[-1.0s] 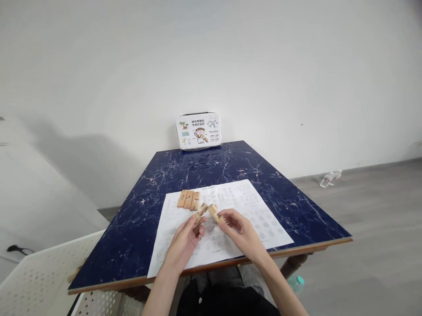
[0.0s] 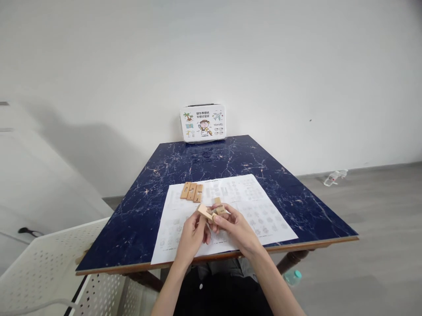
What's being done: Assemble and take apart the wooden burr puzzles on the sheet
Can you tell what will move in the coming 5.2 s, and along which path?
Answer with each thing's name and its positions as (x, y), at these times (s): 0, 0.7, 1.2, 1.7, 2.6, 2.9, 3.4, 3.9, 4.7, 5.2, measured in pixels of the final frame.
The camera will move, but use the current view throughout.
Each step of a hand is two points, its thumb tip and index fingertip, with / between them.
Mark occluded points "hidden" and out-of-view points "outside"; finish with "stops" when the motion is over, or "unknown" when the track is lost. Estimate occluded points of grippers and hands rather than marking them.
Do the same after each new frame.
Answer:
pale wooden burr piece with split end: (206, 212) (196, 213) (199, 209) (205, 214) (207, 212) (208, 212) (208, 211) (207, 215) (204, 213) (203, 212)
pale notched wooden burr bar: (220, 211) (215, 205) (214, 208) (208, 214) (208, 212) (209, 211) (207, 210) (207, 211) (201, 209) (201, 207)
pale C-shaped wooden burr block: (217, 202) (217, 202) (217, 202) (217, 202) (217, 202) (217, 202) (217, 202) (217, 202) (215, 206) (224, 218)
left hand: (209, 211)/(213, 216) (201, 209)/(205, 213) (207, 217)/(208, 224) (211, 219)/(213, 228) (212, 220)/(214, 231) (212, 220)/(213, 234) (210, 219)/(212, 209) (212, 221)/(207, 209) (212, 221)/(201, 202) (211, 221)/(200, 202)
right hand: (214, 217)/(211, 209) (220, 208)/(215, 205) (226, 205)/(215, 210) (215, 216)/(210, 212) (214, 217)/(214, 212) (216, 216)/(214, 211) (214, 216)/(213, 211) (214, 215)/(213, 211) (221, 212)/(220, 212) (224, 223)/(217, 219)

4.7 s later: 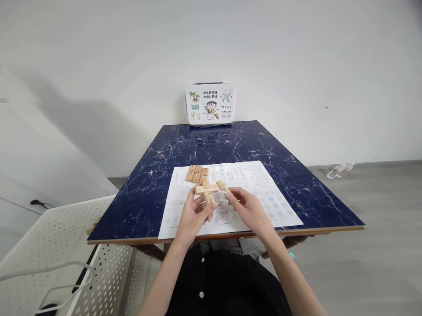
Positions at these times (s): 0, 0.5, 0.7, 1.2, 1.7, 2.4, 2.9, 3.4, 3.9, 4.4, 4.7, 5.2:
pale wooden burr piece with split end: (209, 194) (208, 193) (210, 195) (212, 199) (213, 199) (211, 196) (212, 200) (216, 205) (209, 207) stops
pale notched wooden burr bar: (206, 190) (207, 188) (208, 189) (207, 193) (208, 193) (207, 190) (207, 193) (209, 199) (205, 198) stops
pale C-shaped wooden burr block: (222, 187) (238, 197) (228, 194) (219, 193) (221, 193) (219, 192) (222, 194) (221, 197) (216, 199) (218, 201) stops
left hand: (219, 201)/(206, 184) (218, 202)/(205, 183) (219, 205)/(207, 184) (221, 210)/(210, 186) (221, 210)/(212, 185) (217, 207)/(214, 187) (221, 211)/(213, 185) (214, 203)/(215, 190) (208, 195)/(212, 193) stops
right hand: (227, 194)/(225, 194) (232, 203)/(223, 200) (226, 202)/(220, 201) (221, 203)/(222, 200) (222, 204)/(222, 205) (220, 203)/(218, 201) (227, 200)/(221, 205) (225, 202)/(226, 197) (219, 207)/(220, 199) (220, 209)/(221, 199) (220, 208)/(221, 199) (220, 209)/(225, 199)

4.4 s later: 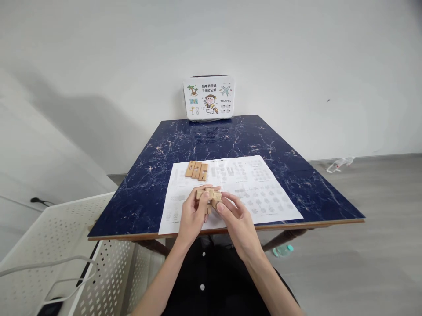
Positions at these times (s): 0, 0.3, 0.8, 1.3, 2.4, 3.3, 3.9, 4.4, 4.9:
pale wooden burr piece with split end: (209, 203) (209, 202) (209, 203) (210, 203) (221, 201) (216, 203) (250, 177) (254, 164) (254, 164)
pale notched wooden burr bar: (204, 194) (203, 194) (203, 195) (205, 194) (216, 197) (210, 204) (245, 177) (252, 163) (252, 163)
pale C-shaped wooden burr block: (217, 197) (216, 196) (216, 198) (217, 197) (227, 196) (220, 203) (253, 176) (258, 164) (258, 164)
left hand: (209, 191)/(212, 189) (209, 192)/(210, 190) (207, 192)/(210, 189) (210, 191)/(212, 190) (231, 215)/(224, 188) (224, 216)/(218, 190) (224, 210)/(219, 190) (223, 206)/(222, 197) (208, 175)/(196, 162)
right hand: (220, 204)/(220, 194) (219, 203)/(221, 195) (219, 205)/(224, 194) (220, 205)/(225, 194) (228, 198)/(226, 192) (224, 195)/(221, 207) (257, 172)/(254, 183) (253, 173)/(259, 168) (245, 192)/(242, 194)

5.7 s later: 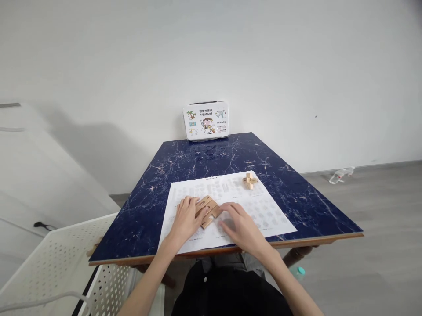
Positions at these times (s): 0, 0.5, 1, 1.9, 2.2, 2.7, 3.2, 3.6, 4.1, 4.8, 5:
brown slotted wooden slat: (200, 204) (199, 199) (204, 208) (208, 211) (207, 210) (207, 214) (206, 217) (205, 217) (207, 219) (192, 222) (188, 216)
brown notched wooden slat: (211, 217) (215, 222) (210, 218) (210, 220) (202, 212) (203, 214) (203, 213) (203, 213) (204, 214) (186, 219) (183, 214)
left hand: (206, 207)/(201, 201) (197, 203)/(198, 211) (202, 216)/(208, 210) (206, 223)/(209, 204) (203, 220)/(205, 203) (204, 221)/(209, 208) (204, 223)/(205, 215) (202, 223)/(203, 217) (186, 220)/(194, 208) (184, 215)/(194, 217) (181, 207)/(191, 211)
right hand: (223, 221)/(218, 212) (220, 226)/(223, 226) (218, 218)/(218, 229) (216, 215)/(214, 227) (209, 216)/(206, 226) (211, 218)/(211, 233) (211, 218)/(210, 232) (209, 220)/(208, 233) (214, 220)/(219, 233) (199, 227)/(200, 243) (213, 214)/(211, 211)

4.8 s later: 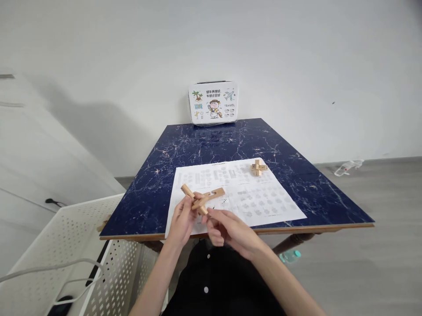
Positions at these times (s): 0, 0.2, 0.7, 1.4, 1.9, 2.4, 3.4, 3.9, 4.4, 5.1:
brown slotted wooden slat: (199, 203) (194, 197) (197, 191) (210, 200) (209, 208) (215, 214) (220, 216) (222, 207) stops
brown wooden slat with slot and side notch: (213, 194) (210, 195) (223, 184) (219, 192) (221, 204) (228, 210) (224, 214) (223, 203) (221, 204) (219, 204)
brown notched wooden slat: (194, 199) (190, 194) (203, 199) (205, 207) (207, 218) (217, 225) (220, 223) (223, 213) stops
left hand: (190, 195)/(200, 199) (187, 188)/(196, 193) (199, 192)/(206, 193) (214, 205)/(210, 192) (216, 213)/(211, 199) (225, 248)/(222, 195) (226, 248)/(225, 201) (225, 229)/(221, 192) (220, 212)/(219, 194) (217, 210)/(217, 194)
right hand: (206, 208)/(206, 223) (219, 196)/(217, 194) (226, 187)/(228, 196) (226, 194)/(222, 210) (227, 211)/(228, 224) (236, 217)/(234, 229) (232, 215)/(235, 228) (232, 199)/(239, 211) (229, 199)/(234, 210) (227, 199)/(227, 205)

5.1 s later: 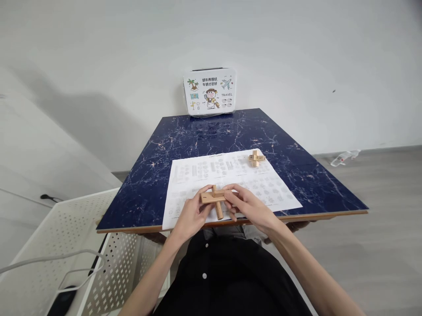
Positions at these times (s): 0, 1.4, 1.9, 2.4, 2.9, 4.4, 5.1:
brown slotted wooden slat: (218, 197) (216, 198) (216, 200) (217, 198) (271, 167) stops
brown wooden slat with slot and side notch: (215, 197) (215, 197) (214, 201) (214, 200) (271, 168) stops
brown notched wooden slat: (218, 205) (217, 204) (217, 207) (218, 203) (272, 170) stops
left hand: (213, 202)/(213, 186) (225, 219)/(214, 185) (224, 224)/(215, 190) (222, 220)/(213, 182) (217, 203)/(213, 185) (186, 191)/(184, 184) (187, 192)/(185, 186)
right hand: (223, 191)/(223, 197) (223, 194)/(223, 196) (221, 198)/(222, 202) (227, 194)/(226, 199) (273, 166)/(273, 168) (248, 189)/(246, 194) (241, 180)/(242, 174)

